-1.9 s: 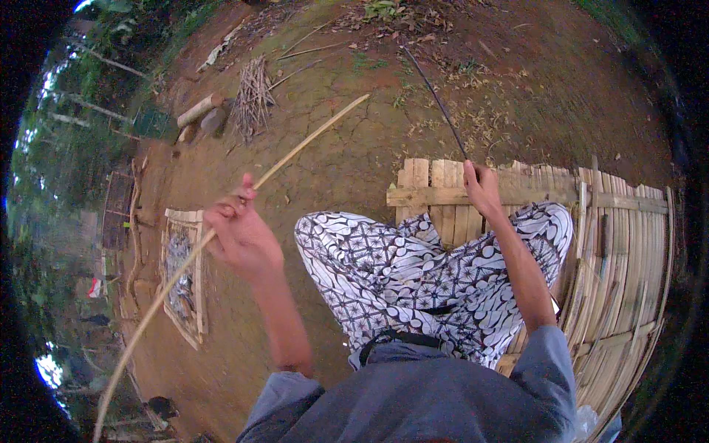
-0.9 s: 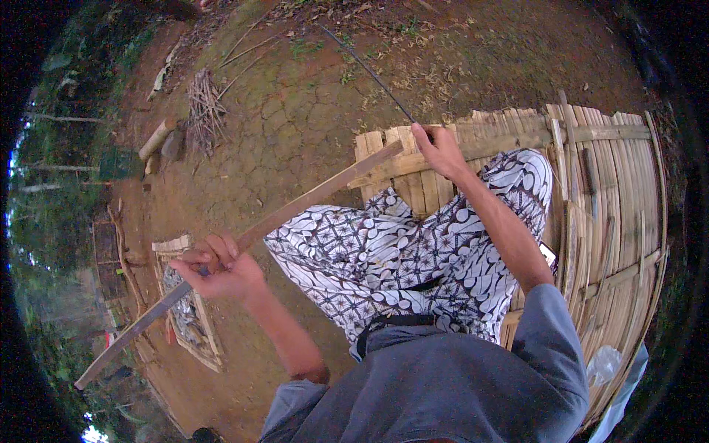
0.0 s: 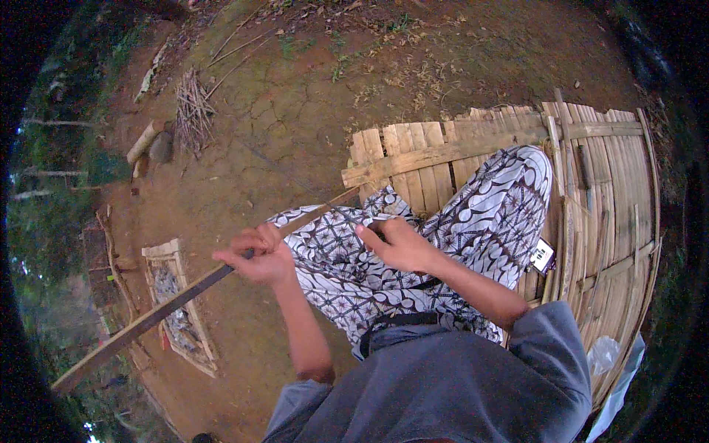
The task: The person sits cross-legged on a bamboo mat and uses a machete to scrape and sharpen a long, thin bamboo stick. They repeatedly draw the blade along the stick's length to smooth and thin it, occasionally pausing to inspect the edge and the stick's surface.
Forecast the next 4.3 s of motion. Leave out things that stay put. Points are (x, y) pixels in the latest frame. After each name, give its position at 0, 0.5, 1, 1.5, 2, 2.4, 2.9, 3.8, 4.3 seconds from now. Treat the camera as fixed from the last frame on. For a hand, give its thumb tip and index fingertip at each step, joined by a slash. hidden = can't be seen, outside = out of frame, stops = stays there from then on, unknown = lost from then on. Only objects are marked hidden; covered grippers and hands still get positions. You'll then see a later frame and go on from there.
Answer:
long thin bamboo stick: (255, 246) (250, 238) (246, 234) (247, 230) (250, 234) (271, 204) (270, 192) (262, 178) (253, 182)
machete with wooden handle: (341, 215) (347, 216) (335, 205) (326, 190) (330, 187) (342, 157) (365, 145) (364, 146) (359, 147)
left hand: (210, 257)/(256, 251) (203, 253)/(252, 243) (196, 248)/(240, 239) (197, 245)/(244, 234) (199, 250)/(246, 239) (222, 223)/(276, 207) (218, 210)/(271, 196) (210, 188)/(268, 187) (204, 192)/(251, 188)
right hand: (359, 229)/(381, 245) (377, 246)/(389, 263) (360, 231)/(382, 255) (347, 208)/(377, 227) (351, 196)/(377, 207) (370, 173)/(404, 189) (382, 158)/(410, 175) (387, 155)/(414, 170) (385, 162)/(404, 176)

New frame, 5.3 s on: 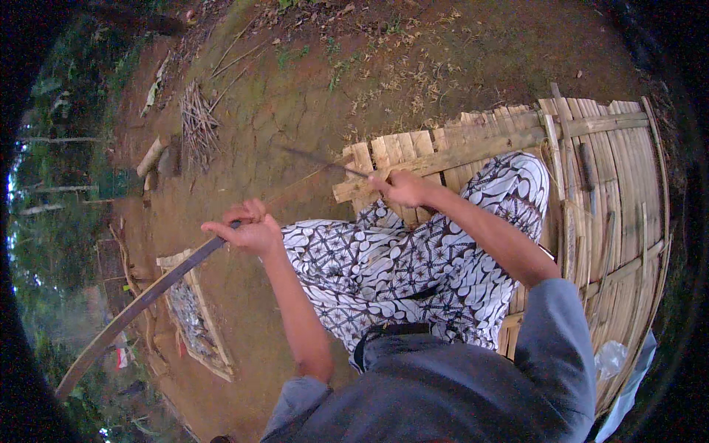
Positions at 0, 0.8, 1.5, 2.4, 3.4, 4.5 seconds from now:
long thin bamboo stick: (244, 218) (251, 226) (253, 234) (258, 229) (247, 213) (247, 230)
machete with wooden handle: (342, 168) (326, 188) (341, 173) (340, 170) (333, 171) (351, 163)
left hand: (200, 231)/(243, 224) (204, 241)/(248, 233) (210, 254)/(254, 240) (215, 248)/(263, 230) (197, 213)/(241, 209) (202, 234)/(239, 214)

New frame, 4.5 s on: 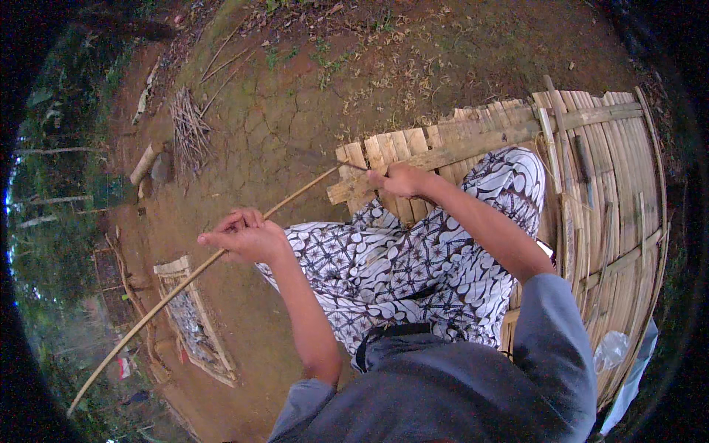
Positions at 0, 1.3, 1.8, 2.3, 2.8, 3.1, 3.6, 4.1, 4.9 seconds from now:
long thin bamboo stick: (241, 236) (240, 230) (236, 229) (232, 223) (232, 205) (233, 211) (231, 202) (231, 199) (219, 186)
machete with wooden handle: (345, 163) (345, 166) (350, 164) (347, 168) (306, 187) (310, 181) (324, 187) (320, 176) (342, 160)
left hand: (197, 243)/(233, 220) (192, 234)/(228, 222) (188, 235)/(218, 220) (193, 221)/(220, 207) (196, 196)/(224, 190) (198, 200)/(228, 196) (196, 193)/(227, 194) (199, 185)/(230, 189) (196, 174)/(227, 172)
right hand: (367, 176)/(397, 190) (369, 180)/(394, 191) (367, 181)/(392, 190) (362, 191)/(389, 187) (343, 219)/(344, 209) (339, 216)/(344, 216) (353, 217)/(362, 223) (348, 204)/(362, 207) (363, 177)/(381, 183)

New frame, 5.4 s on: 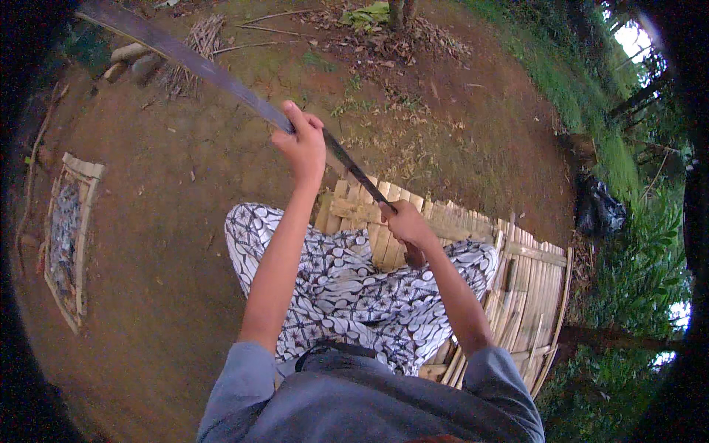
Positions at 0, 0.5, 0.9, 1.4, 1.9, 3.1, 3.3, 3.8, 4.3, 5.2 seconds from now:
long thin bamboo stick: (297, 131) (317, 131) (315, 135) (327, 132) (313, 135) (338, 131) (341, 152) (352, 168) (348, 180) (357, 186)
machete with wooden handle: (361, 177) (369, 177) (367, 183) (370, 186) (365, 184) (351, 175) (364, 183) (411, 274) (396, 299) (398, 306)
left hand: (290, 103)/(316, 132) (317, 103)/(338, 132) (315, 104)/(337, 133) (331, 104)/(343, 134) (306, 106)/(333, 130) (317, 116)/(335, 133) (313, 131)/(334, 147) (325, 152)/(344, 162) (316, 169)/(343, 170) (329, 179)/(350, 178)
right hand: (382, 205)/(388, 222) (386, 204)/(394, 218) (384, 207)/(392, 222) (380, 206)/(386, 221) (377, 214)/(378, 227) (368, 214)/(364, 224) (386, 234)/(382, 237) (415, 321)/(427, 308) (409, 342)/(418, 328) (434, 342)/(449, 332)

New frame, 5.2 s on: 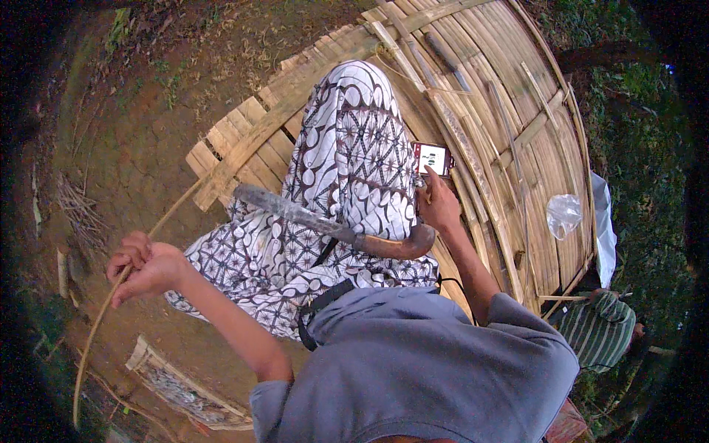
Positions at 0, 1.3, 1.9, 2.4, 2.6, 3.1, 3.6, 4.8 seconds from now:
long thin bamboo stick: (133, 259) (138, 261) (136, 268) (118, 312) (126, 312) (132, 292) (133, 292) (136, 304)
machete with wooden handle: (323, 226) (323, 226) (323, 226) (315, 216) (314, 215) (242, 217) (216, 226) (195, 251)
phone with white-labelled case: (432, 161) (422, 141) (421, 134) stops
left hand: (112, 311)/(127, 261) (118, 306)/(132, 259) (123, 314)/(134, 267) (113, 365)/(117, 312) (119, 361)/(121, 311) (121, 333)/(133, 287) (121, 333)/(132, 291) (115, 319)/(134, 306)
right hand: (420, 192)/(426, 169) (418, 156)/(427, 124) (419, 115)/(426, 101) (354, 245)/(352, 216) (354, 241)/(353, 218) (282, 247)/(267, 225) (255, 241)/(247, 226) (230, 266)/(224, 248)

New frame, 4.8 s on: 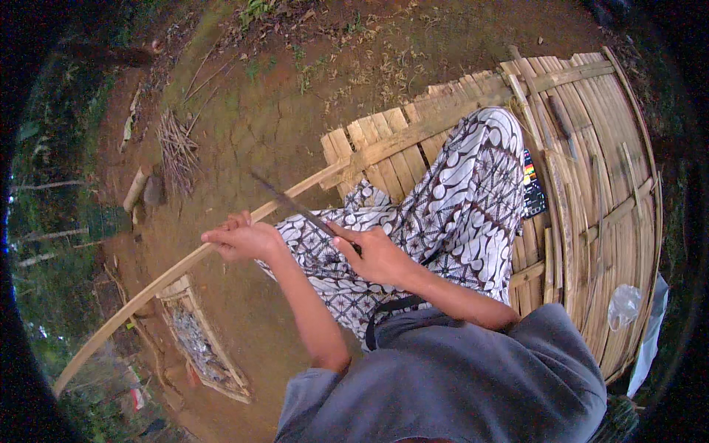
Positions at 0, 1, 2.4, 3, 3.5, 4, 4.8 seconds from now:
long thin bamboo stick: (230, 235) (208, 249) (251, 264) (279, 272) (270, 286) (283, 273) (331, 242)
machete with wooden handle: (309, 216) (326, 195) (372, 147) (418, 122) (402, 141) (419, 140) (420, 85)
left hand: (200, 237)/(227, 236) (163, 273)/(200, 261) (194, 307)/(221, 306) (223, 304)/(245, 309) (215, 316)/(237, 321) (243, 288)/(256, 282) (329, 258)/(314, 254)
right hand: (340, 241)/(338, 225) (350, 224)/(343, 203) (367, 185)/(366, 178) (395, 163)/(398, 137) (389, 173)/(387, 155) (400, 162)/(403, 145) (415, 133)/(410, 105)

